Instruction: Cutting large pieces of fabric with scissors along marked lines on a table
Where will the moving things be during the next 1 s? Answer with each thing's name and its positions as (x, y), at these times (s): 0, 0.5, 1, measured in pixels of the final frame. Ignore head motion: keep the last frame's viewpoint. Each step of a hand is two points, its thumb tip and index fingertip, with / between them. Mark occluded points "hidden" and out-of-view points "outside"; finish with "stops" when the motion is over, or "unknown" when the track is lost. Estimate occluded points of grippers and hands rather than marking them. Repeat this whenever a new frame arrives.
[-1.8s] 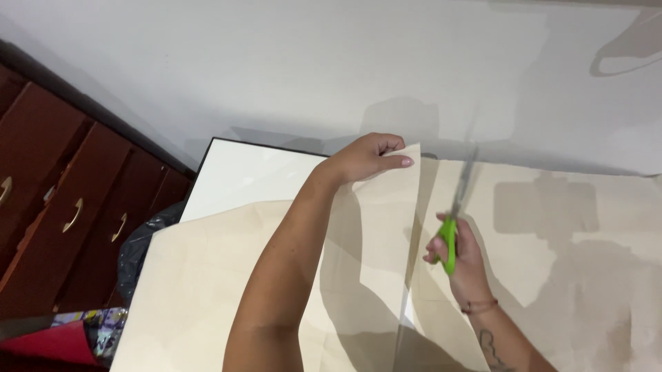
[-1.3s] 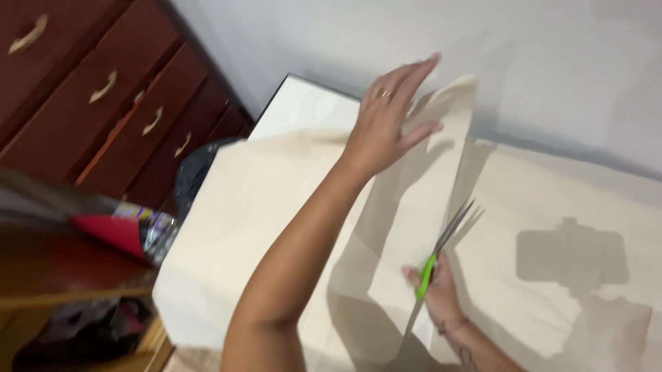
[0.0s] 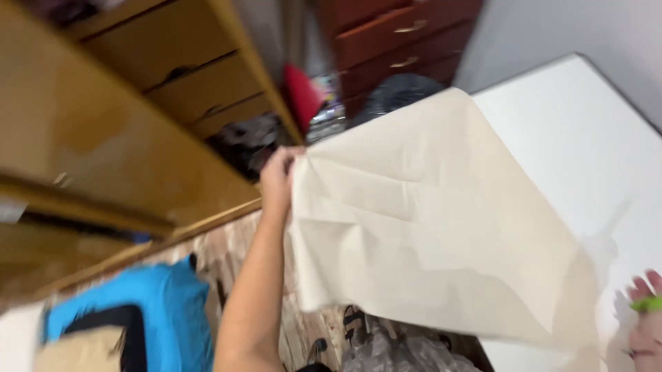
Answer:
green-handled scissors: (648, 304) (581, 263) (511, 219)
smaller cream fabric piece: (440, 222) (206, 239) outside
left hand: (299, 161)/(304, 156) (76, 224)/(61, 218) (360, 369)/(353, 358)

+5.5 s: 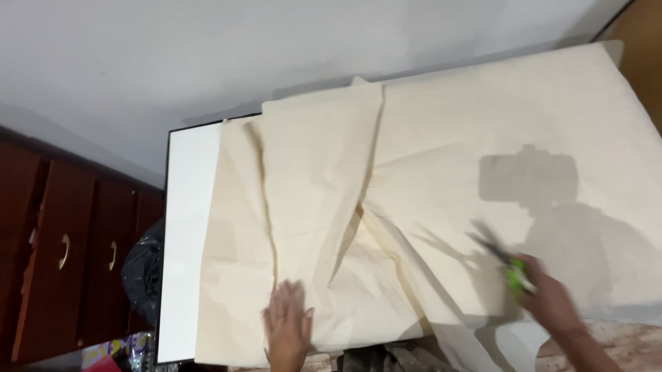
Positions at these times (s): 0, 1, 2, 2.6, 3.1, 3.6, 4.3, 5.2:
green-handled scissors: (509, 265) (565, 169) (373, 159) (379, 140) (417, 255) (416, 328) outside outside
large cream fabric sheet: (424, 202) (423, 198) (355, 209) (347, 208) (358, 216) (373, 215) (375, 243) (358, 291)
left hand: (313, 308)/(299, 281) (292, 263)/(293, 252) (233, 205)/(237, 193) (236, 185)/(220, 168) (237, 284)/(244, 275) (248, 287)/(236, 301) outside/(294, 358) outside
right hand: (509, 280)/(517, 258) (552, 191)/(556, 171) (379, 174)/(386, 156) (373, 152)/(393, 143) (408, 271)/(417, 249) (407, 353)/(411, 323) outside outside

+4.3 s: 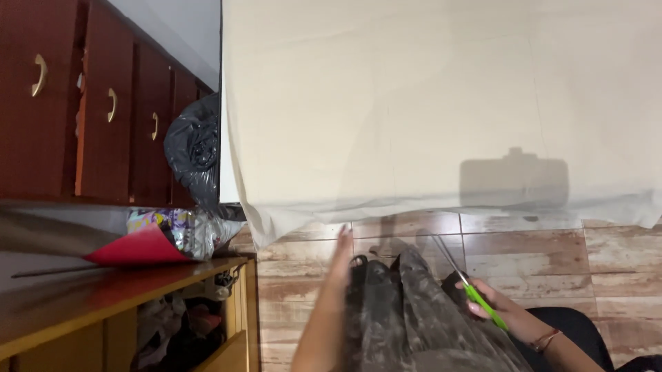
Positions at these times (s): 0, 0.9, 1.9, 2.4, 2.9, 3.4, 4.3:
green-handled scissors: (471, 289) (401, 281) (400, 290) (401, 266) (400, 265) (400, 255) (402, 231)
large cream fabric sheet: (445, 109) (427, 149) (419, 149) (420, 150) (421, 145) (433, 136) (431, 126)
left hand: (349, 232)/(343, 225) (390, 245)/(396, 250) (390, 250)/(383, 261) (396, 256)/(393, 257) (390, 259)/(379, 267) (387, 253)/(383, 263) (392, 255)/(390, 259)
right hand: (468, 305)/(455, 285) (395, 293)/(389, 280) (390, 303)/(386, 292) (393, 276)/(390, 271) (390, 275)/(388, 269) (390, 261)/(389, 261) (394, 238)/(395, 236)

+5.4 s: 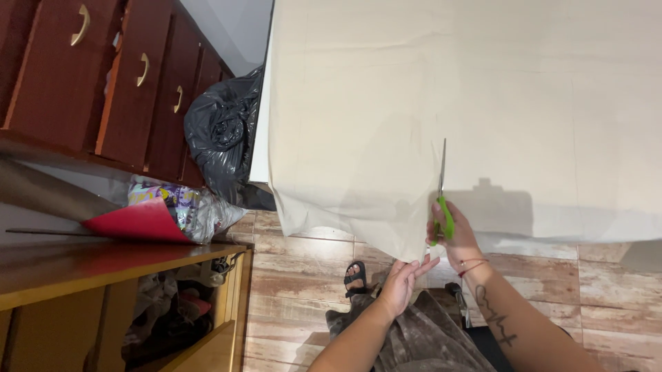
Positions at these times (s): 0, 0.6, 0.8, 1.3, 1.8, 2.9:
green-handled scissors: (442, 199) (442, 189) (443, 179) (444, 173) (445, 162) (449, 124)
left hand: (418, 261)/(407, 269) (418, 263)/(407, 271) (417, 264)/(410, 271) (418, 265)/(413, 272) (418, 265)/(423, 253) (418, 268)/(420, 251)
right hand: (432, 206)/(427, 209) (433, 192)/(427, 201) (435, 182)/(434, 195) (434, 175)/(433, 189) (435, 165)/(436, 179) (440, 124)/(438, 140)

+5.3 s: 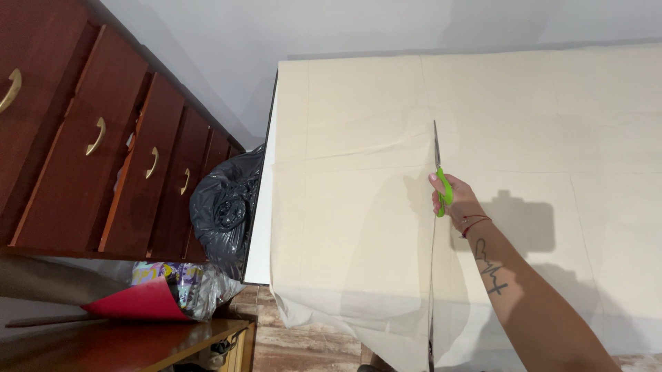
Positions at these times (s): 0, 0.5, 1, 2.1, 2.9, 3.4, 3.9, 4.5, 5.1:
green-handled scissors: (440, 174) (443, 159) (436, 173) (522, 257) (454, 210) (447, 209) (446, 204) (446, 196) (446, 189)
right hand: (430, 173)/(430, 182) (433, 157)/(434, 169) (426, 175)/(429, 189) (517, 274)/(512, 255) (453, 220)/(442, 219) (444, 215)/(441, 219) (443, 208)/(438, 218) (444, 201)/(440, 210) (441, 194)/(439, 206)

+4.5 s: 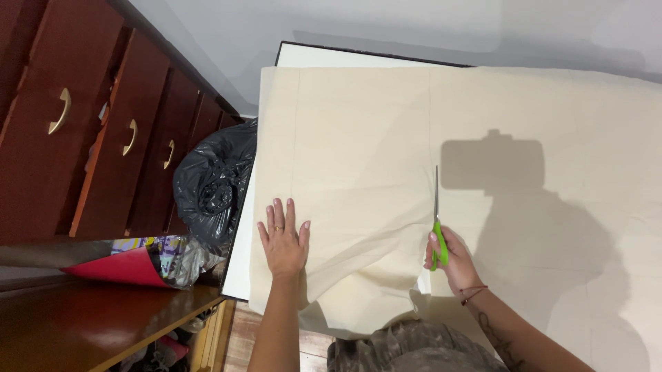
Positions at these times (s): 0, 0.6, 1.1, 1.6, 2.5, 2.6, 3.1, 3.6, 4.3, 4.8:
green-handled scissors: (437, 224) (438, 216) (438, 196) (435, 194) (435, 168) (435, 160) (434, 161) (436, 142) (432, 145) (435, 125)
left hand: (308, 222)/(290, 201) (308, 222)/(290, 201) (308, 223)/(290, 201) (307, 222)/(289, 201) (304, 222)/(287, 199) (303, 222)/(287, 199) (303, 222)/(286, 199) (303, 221)/(287, 199) (346, 143)/(335, 120) (322, 131)/(307, 116)
right hand: (433, 232)/(427, 237) (432, 223)/(428, 231) (432, 200)/(430, 211) (428, 197)/(425, 202) (427, 172)/(430, 184) (428, 167)/(420, 169) (426, 165)/(432, 181) (429, 143)/(429, 157) (422, 148)/(422, 163) (427, 127)/(425, 143)

